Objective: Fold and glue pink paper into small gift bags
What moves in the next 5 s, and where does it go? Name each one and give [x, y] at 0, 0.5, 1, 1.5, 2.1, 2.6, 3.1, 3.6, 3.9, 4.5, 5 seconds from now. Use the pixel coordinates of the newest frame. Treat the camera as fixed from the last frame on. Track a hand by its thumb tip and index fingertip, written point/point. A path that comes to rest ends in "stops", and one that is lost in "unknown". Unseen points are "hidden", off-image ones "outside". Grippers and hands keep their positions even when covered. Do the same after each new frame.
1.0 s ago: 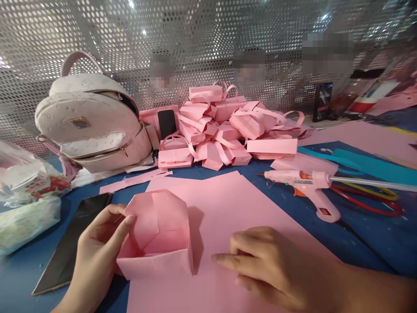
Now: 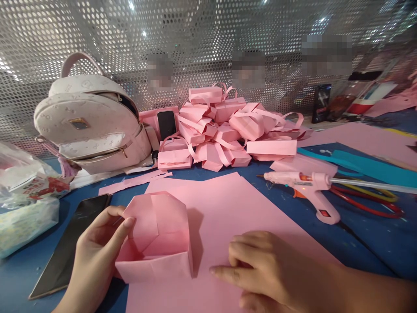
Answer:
pink paper gift bag with flap: [157, 239] [157, 239] [157, 239] [157, 239] [154, 242] [155, 266] [160, 308] outside [142, 307] [157, 291] [152, 297]
left hand: [136, 219]/[127, 219] [138, 216]/[128, 219] [137, 219]/[127, 220] [137, 220]/[126, 221] [134, 220]/[129, 221] [133, 224]/[129, 229] [139, 251]/[135, 255] [120, 259]/[130, 261] unknown
right hand: [245, 309]/[214, 276] [242, 305]/[213, 271] [240, 303]/[214, 279] [238, 304]/[212, 273] [228, 262]/[232, 268] [193, 247]/[196, 250] [216, 263]/[218, 247] [226, 215]/[231, 229] [223, 227]/[238, 244] [222, 257]/[218, 259] outside/[168, 293]

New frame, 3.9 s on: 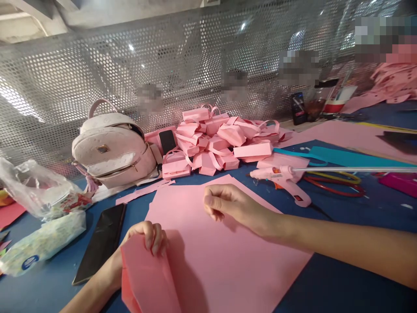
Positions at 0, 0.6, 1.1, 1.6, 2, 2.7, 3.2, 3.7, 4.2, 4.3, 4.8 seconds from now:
pink paper gift bag with flap: [158, 267] [167, 247] [163, 239] [157, 236] [155, 237] [154, 228] [144, 216] [149, 219] stops
right hand: [201, 197]/[216, 214] [199, 211]/[200, 218] [175, 230]/[171, 232] [174, 237]/[166, 237] [174, 228]/[172, 234] [166, 263]/[176, 273] [204, 242]/[208, 246] [222, 255]/[213, 258] [228, 253]/[219, 258] [228, 251]/[215, 255] [217, 246]/[213, 255]

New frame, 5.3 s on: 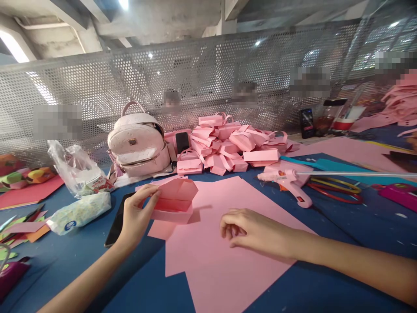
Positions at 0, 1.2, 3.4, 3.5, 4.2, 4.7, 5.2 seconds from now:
pink paper gift bag with flap: [175, 201] [174, 201] [173, 202] [172, 192] [214, 209] [223, 217] [223, 219]
left hand: [160, 192]/[163, 193] [159, 191]/[163, 193] [159, 193]/[161, 194] [159, 192]/[160, 194] [201, 201]/[196, 190] [207, 208]/[211, 217] [207, 209]/[211, 219]
right hand: [233, 244]/[227, 240] [225, 234]/[239, 235] unknown

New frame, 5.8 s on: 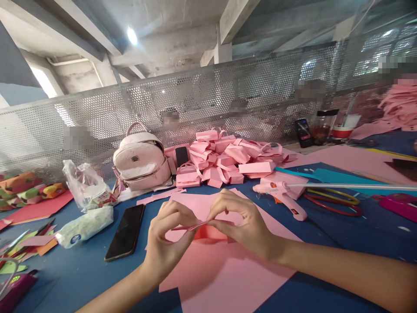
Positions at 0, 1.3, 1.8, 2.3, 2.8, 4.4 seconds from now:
pink paper gift bag with flap: [207, 230] [202, 229] [204, 228] [203, 229] [205, 223] [182, 211]
left hand: [196, 223]/[196, 232] [196, 219]/[196, 228] [196, 220]/[197, 229] [197, 220]/[199, 228] [190, 210]/[193, 216] [179, 200]/[179, 204]
right hand: [207, 220]/[210, 224] [202, 220]/[208, 225] [206, 219]/[213, 227] [205, 224]/[207, 227] [210, 201]/[215, 207] unknown

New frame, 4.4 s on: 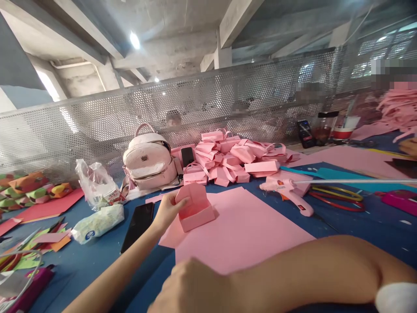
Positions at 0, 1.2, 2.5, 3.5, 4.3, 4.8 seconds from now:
pink paper gift bag with flap: [195, 208] [227, 254] [214, 213] [221, 229] [217, 212] [215, 207]
left hand: [192, 197]/[191, 201] [215, 246]/[209, 250] [214, 229]/[217, 220] [211, 222]/[212, 225] [204, 214]/[209, 218] [206, 208]/[203, 202]

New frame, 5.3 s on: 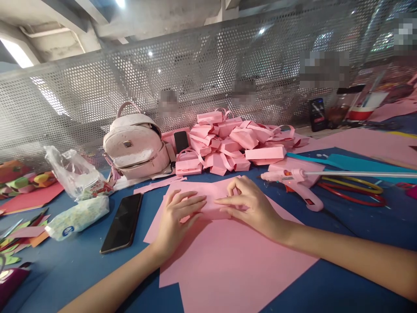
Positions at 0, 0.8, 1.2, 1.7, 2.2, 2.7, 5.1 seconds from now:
pink paper gift bag with flap: [210, 205] [208, 203] [209, 204] [210, 203] [208, 204] [214, 210] [211, 230]
left hand: [200, 210]/[209, 201] [207, 209]/[214, 213] [202, 211]/[205, 216] [200, 212]/[201, 217] [202, 217]/[197, 191] [201, 223]/[198, 190] [199, 210]/[188, 223]
right hand: [221, 205]/[216, 203] [211, 209]/[214, 211] [221, 206]/[227, 211] [224, 204]/[227, 208] [226, 203]/[227, 206] [214, 197]/[216, 199] unknown

